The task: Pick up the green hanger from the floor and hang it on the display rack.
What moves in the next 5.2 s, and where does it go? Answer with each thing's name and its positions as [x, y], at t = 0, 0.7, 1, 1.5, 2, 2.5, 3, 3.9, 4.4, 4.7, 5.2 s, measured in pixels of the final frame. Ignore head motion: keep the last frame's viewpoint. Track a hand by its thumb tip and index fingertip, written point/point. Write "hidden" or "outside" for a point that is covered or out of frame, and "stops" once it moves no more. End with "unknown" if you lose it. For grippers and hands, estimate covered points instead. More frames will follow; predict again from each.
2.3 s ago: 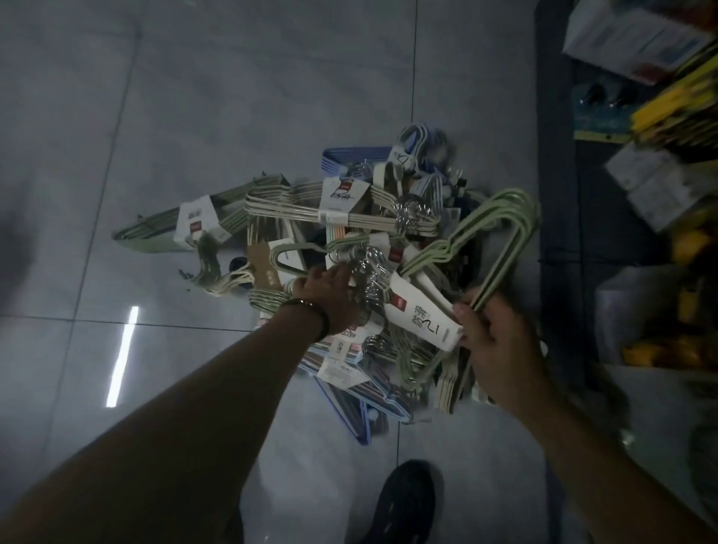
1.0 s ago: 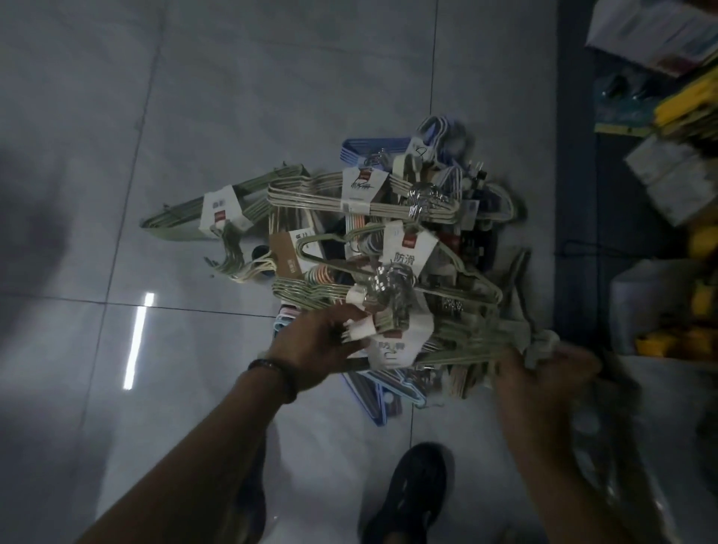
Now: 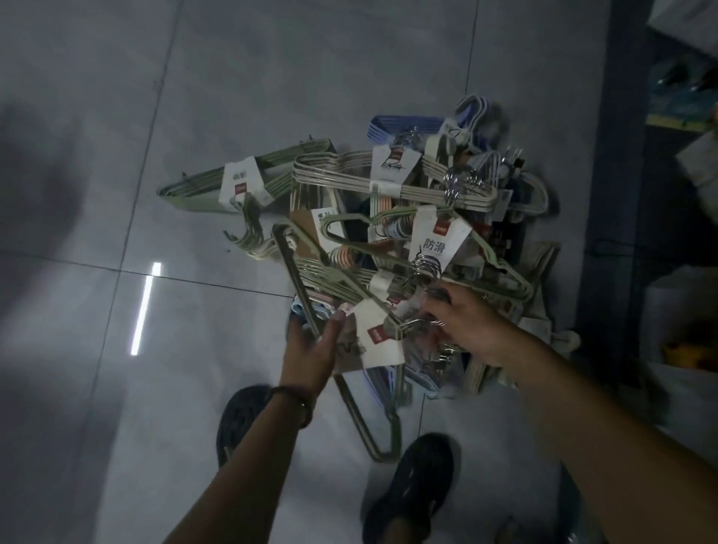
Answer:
green hanger bundle: [357, 337] [325, 381] [338, 379] [334, 384] [377, 401] [408, 379] [393, 419] outside hidden hidden hidden
green hanger bundle: [384, 289] [388, 296] [404, 296] [407, 288] [449, 299] [457, 299] [484, 287] hidden hidden hidden hidden
left hand: [350, 312]/[322, 311] [329, 347]/[317, 354] [335, 344]/[334, 358] [328, 338]/[330, 354] [376, 351]/[385, 361] [401, 351]/[409, 371] [394, 373]/[399, 372] unknown
right hand: [417, 297]/[420, 309] [400, 282]/[406, 285] [432, 295]/[441, 302] [456, 278]/[469, 285] [497, 304]/[502, 307] [503, 296]/[509, 299] [527, 281]/[531, 279] unknown

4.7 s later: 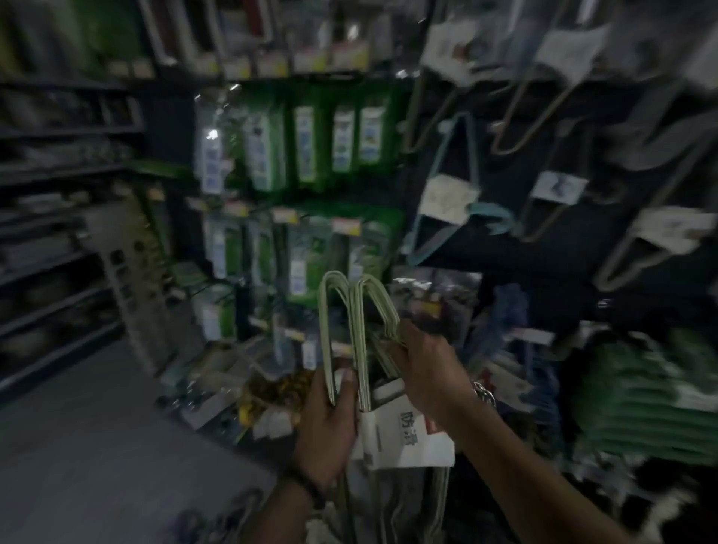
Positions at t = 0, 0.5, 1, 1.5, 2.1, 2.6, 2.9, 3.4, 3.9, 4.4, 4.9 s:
green hanger bundle: [342, 409] outside outside outside outside outside outside outside outside outside outside
green hanger bundle: [402, 428] outside outside outside outside outside outside outside outside outside hidden
left hand: [350, 365]/[348, 353] outside outside outside outside outside outside outside outside outside outside
right hand: [386, 339]/[394, 339] outside outside outside outside outside outside outside outside outside outside

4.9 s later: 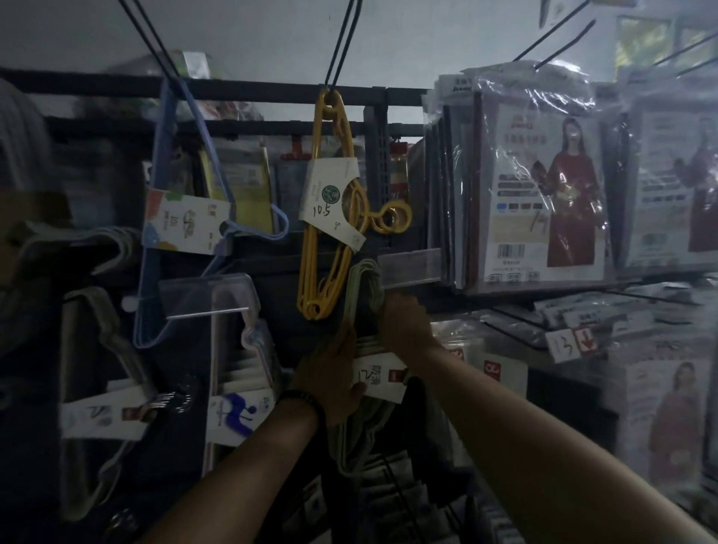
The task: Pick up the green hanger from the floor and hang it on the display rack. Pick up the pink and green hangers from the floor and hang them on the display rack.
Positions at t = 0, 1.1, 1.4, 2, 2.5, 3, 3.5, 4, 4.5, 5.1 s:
left hand: [366, 379]/[353, 322] outside unknown
right hand: [389, 314]/[388, 313] outside unknown

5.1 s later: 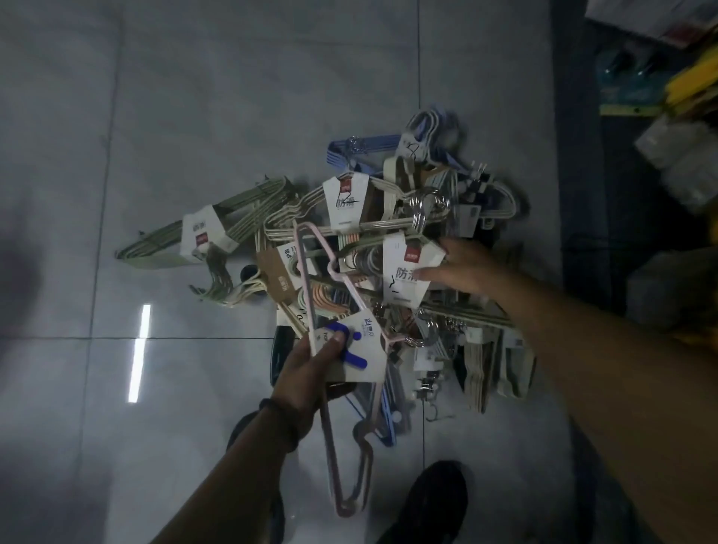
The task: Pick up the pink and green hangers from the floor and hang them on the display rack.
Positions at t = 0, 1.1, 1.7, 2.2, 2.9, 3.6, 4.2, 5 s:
green hanger bundle: [406, 273] [440, 392] [548, 414] hidden hidden hidden hidden hidden
pink hanger bundle: [346, 353] [363, 413] [440, 397] hidden hidden hidden hidden hidden
left hand: [342, 339]/[343, 334] [411, 386]/[406, 352] outside/[678, 445] unknown
right hand: [412, 276]/[427, 258] [442, 377]/[436, 373] outside unknown

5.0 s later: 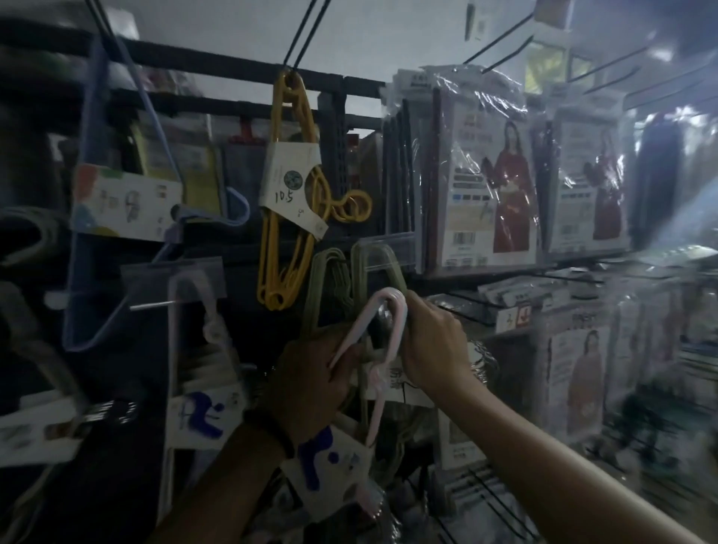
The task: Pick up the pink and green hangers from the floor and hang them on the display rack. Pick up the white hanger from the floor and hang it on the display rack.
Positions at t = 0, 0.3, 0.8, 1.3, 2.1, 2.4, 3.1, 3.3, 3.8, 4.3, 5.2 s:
green hanger bundle: [398, 381] [404, 392] [365, 373] [340, 364] [349, 367] [349, 367] [349, 367] [349, 367] [349, 367] hidden hidden
pink hanger bundle: [337, 460] [343, 451] [313, 454] [274, 487] [250, 494] [208, 499] [195, 454] [203, 442] [191, 446] [109, 527] hidden
left hand: [359, 345]/[364, 324] [368, 342]/[371, 322] [319, 342]/[329, 344] [253, 362]/[262, 353] [190, 353]/[149, 264] [162, 349]/[133, 251] [204, 424]/[174, 331] [186, 437]/[159, 354] [151, 505]/[133, 442] unknown
right hand: [397, 314]/[396, 316] [406, 315]/[402, 325] [354, 320]/[360, 312] [330, 304]/[341, 308] [266, 386]/[290, 312] [238, 390]/[255, 309] [234, 373]/[228, 298] [237, 386]/[232, 310] [219, 431]/[231, 356] unknown

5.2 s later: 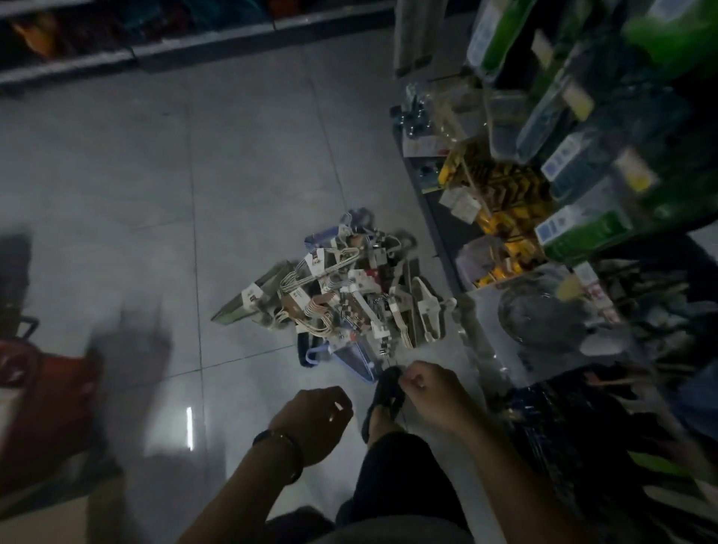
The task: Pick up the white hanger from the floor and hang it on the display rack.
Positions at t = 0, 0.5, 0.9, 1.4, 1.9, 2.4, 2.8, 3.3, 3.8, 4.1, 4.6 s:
white hanger bundle: [402, 305] [402, 305] [401, 304] [402, 292] [359, 298] [364, 301] [363, 299] [355, 286] [400, 207] [459, 164] outside
white hanger with red-white label: [362, 286] [362, 286] [363, 282] [355, 299] [342, 317] [351, 316] [354, 313] [364, 282] [385, 216] [416, 120] [692, 78]
left hand: [348, 406]/[352, 408] [365, 307]/[363, 300] [347, 295]/[345, 280] [329, 296]/[335, 295] [338, 314]/[336, 310] [361, 303]/[355, 302] [356, 305]/[353, 301] [358, 284]/[349, 270] [383, 154]/[385, 121] [436, 75]/[364, 76] outside
right hand: [399, 379]/[402, 385] [404, 311]/[407, 319] [391, 321]/[399, 324] [393, 304]/[393, 304] [347, 312]/[347, 311] [364, 297]/[365, 305] [366, 298]/[362, 307] [368, 273]/[381, 260] [403, 183]/[415, 157] [470, 120]/[488, 115] outside

